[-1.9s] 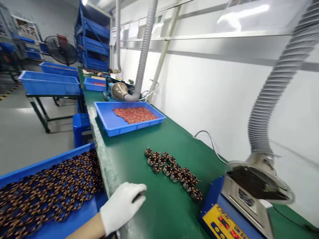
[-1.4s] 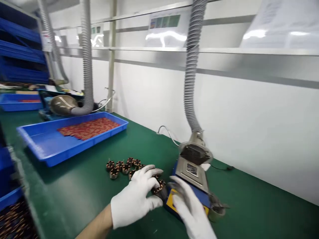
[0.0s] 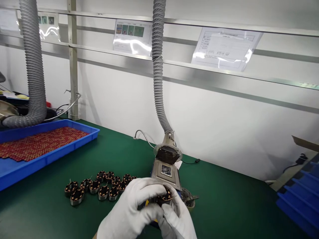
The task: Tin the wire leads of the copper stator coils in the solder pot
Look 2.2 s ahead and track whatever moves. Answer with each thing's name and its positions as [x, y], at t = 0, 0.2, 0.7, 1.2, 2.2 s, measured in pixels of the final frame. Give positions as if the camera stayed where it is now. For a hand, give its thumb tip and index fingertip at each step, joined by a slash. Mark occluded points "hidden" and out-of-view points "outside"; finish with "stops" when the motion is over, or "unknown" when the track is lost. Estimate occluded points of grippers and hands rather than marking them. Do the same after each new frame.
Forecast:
copper-wound stator coil: [160, 202] [156, 206] [154, 204] [156, 202] [162, 205]
left hand: [164, 206]/[169, 193] [151, 185]/[154, 197] [154, 185]/[150, 182] [158, 195]/[158, 189] [165, 221]/[170, 195]
right hand: [168, 203]/[161, 184] [163, 207]/[152, 190] [160, 206]/[155, 187] [159, 204]/[155, 186] [169, 198]/[160, 190]

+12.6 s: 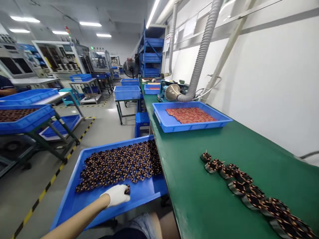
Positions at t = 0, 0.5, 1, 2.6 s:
copper-wound stator coil: [127, 190] [178, 179] outside hidden
left hand: [132, 194]/[131, 191] [183, 179]/[184, 173] outside unknown

